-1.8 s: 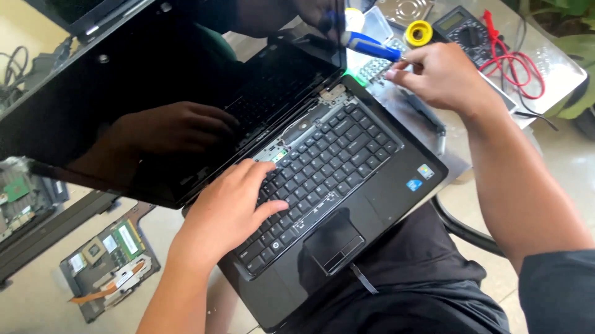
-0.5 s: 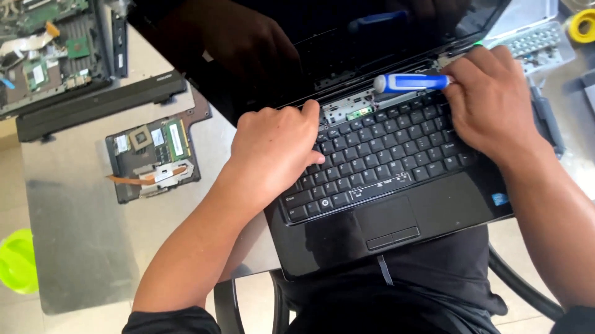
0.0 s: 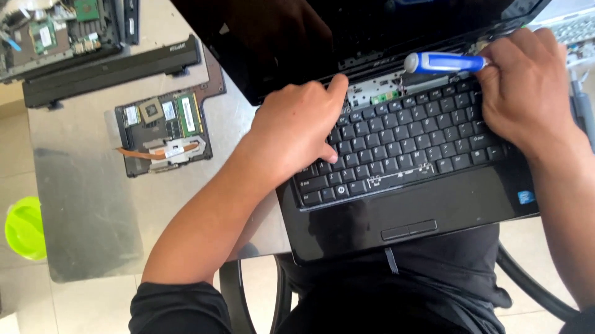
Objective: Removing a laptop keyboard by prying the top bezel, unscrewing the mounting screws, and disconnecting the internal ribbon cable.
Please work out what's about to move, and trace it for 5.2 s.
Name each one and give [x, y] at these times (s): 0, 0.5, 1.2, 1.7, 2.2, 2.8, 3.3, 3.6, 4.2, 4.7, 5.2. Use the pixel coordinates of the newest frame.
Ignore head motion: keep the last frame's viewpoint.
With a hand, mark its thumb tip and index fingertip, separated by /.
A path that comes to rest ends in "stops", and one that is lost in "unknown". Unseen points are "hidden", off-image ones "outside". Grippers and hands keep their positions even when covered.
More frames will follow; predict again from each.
blue-handled screwdriver: [451, 63] [455, 63] [544, 39] [509, 24] outside outside outside outside [564, 20] outside outside
black Dell laptop: [386, 102] [393, 119] [390, 112] [385, 104] [387, 98] [385, 97] [389, 101] [389, 100] [389, 102] [403, 104] [398, 99]
left hand: [331, 167]/[328, 108] [329, 172]/[316, 112] [328, 173]/[316, 115] [337, 161]/[319, 114] [350, 165]/[355, 103] [359, 162]/[351, 106] [368, 154]/[349, 104] [372, 154]/[352, 103] [387, 144]/[353, 104] [391, 150]/[367, 108] [306, 194]/[295, 154]
right hand: [485, 63]/[488, 62] [494, 54]/[507, 72] [559, 42]/[561, 60] [505, 59]/[551, 66] [524, 58]/[567, 61] [528, 56]/[573, 63] [530, 54]/[591, 58] [539, 49]/[583, 50] [557, 80]/outside outside outside

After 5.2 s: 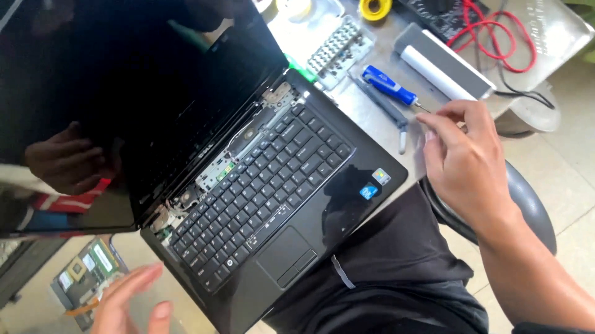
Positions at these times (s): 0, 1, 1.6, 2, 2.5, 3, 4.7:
black Dell laptop: [228, 172] [227, 188] [224, 194] [230, 195] [223, 201] [205, 220] outside
laptop keyboard: [258, 197] [258, 197] [258, 197] [258, 197] [258, 197] [255, 185] [205, 222]
left hand: [168, 300]/[153, 269] [209, 313]/[157, 292] [217, 311]/[160, 292] [222, 287]/[164, 286] [189, 288]/[130, 278] [174, 278]/[139, 261] [143, 316]/[137, 284]
right hand: [436, 132]/[421, 114] [337, 187]/[334, 156] [334, 180]/[333, 164] [339, 179]/[335, 166] [324, 181]/[321, 160] [213, 216]/[203, 184] unknown

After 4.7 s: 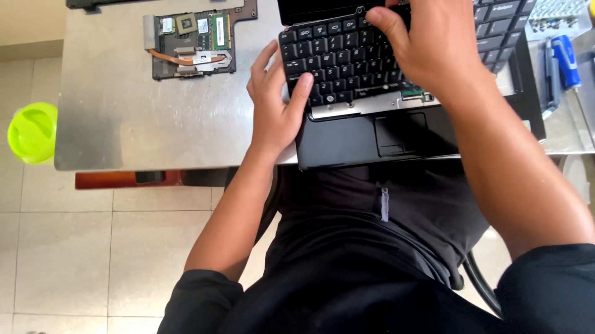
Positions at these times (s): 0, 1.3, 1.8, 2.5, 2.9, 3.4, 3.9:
laptop keyboard: [400, 48] [404, 187] [414, 180] [461, 209] [461, 212] [432, 186] [445, 186]
left hand: [306, 76]/[306, 52] [375, 225]/[389, 242] [420, 243]/[448, 230] [456, 251]/[471, 238] [450, 262]/[454, 269] [441, 234]/[446, 238] [440, 232]/[452, 204]

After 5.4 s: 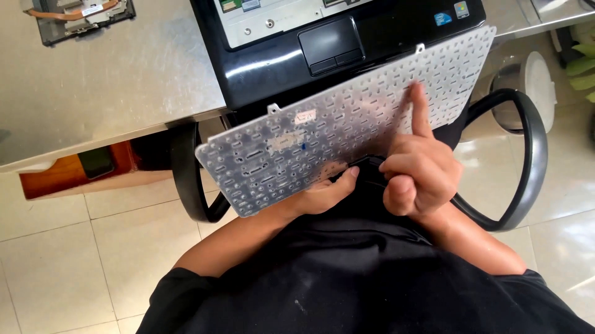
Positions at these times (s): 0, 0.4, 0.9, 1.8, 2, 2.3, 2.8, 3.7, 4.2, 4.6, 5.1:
laptop keyboard: [351, 121] [353, 125] [349, 126] [341, 123] [345, 124] [350, 125] [343, 136] [280, 139] [458, 126] [438, 7] [544, 34]
left hand: [357, 168]/[350, 167] [360, 170]/[351, 169] [359, 167]/[347, 161] [340, 171]/[331, 185] [340, 172]/[326, 183] [347, 174]/[358, 176] [348, 174]/[337, 180] [336, 189]/[319, 141] [475, 238]/[412, 145] [448, 194]/[448, 169] [345, 135]/[348, 108]
right hand: [398, 188]/[383, 175] [421, 190]/[389, 174] [430, 197]/[393, 169] [493, 75]/[571, 21] [503, 77]/[562, 33] [527, 84]/outside [486, 78]/[531, 50] [382, 187]/[372, 146] [390, 135]/[403, 113] [481, 48]/[481, 51] [568, 85]/[566, 72]

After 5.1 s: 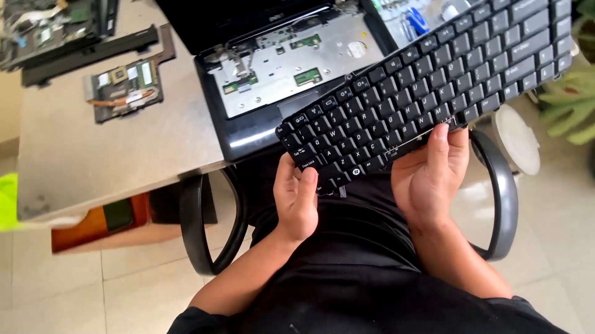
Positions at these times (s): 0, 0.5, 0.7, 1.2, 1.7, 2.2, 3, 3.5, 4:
laptop keyboard: [423, 91] [397, 113] [385, 110] [380, 115] [389, 116] [397, 104] [332, 143] [305, 160] [295, 182]
left hand: [306, 173]/[308, 153] [309, 180]/[296, 137] [292, 175]/[279, 141] [299, 179]/[288, 157] [302, 179]/[294, 159] [299, 176]/[294, 156] [242, 205]/[247, 186] [196, 230]/[206, 200] [207, 233]/[199, 221]
right hand: [447, 122]/[443, 114] [417, 145]/[424, 125] [401, 144]/[408, 127] [565, 211]/[513, 225] [531, 189]/[489, 207] [497, 165]/[483, 181] [365, 150]/[362, 162] [337, 161]/[328, 157] [328, 176]/[324, 179]

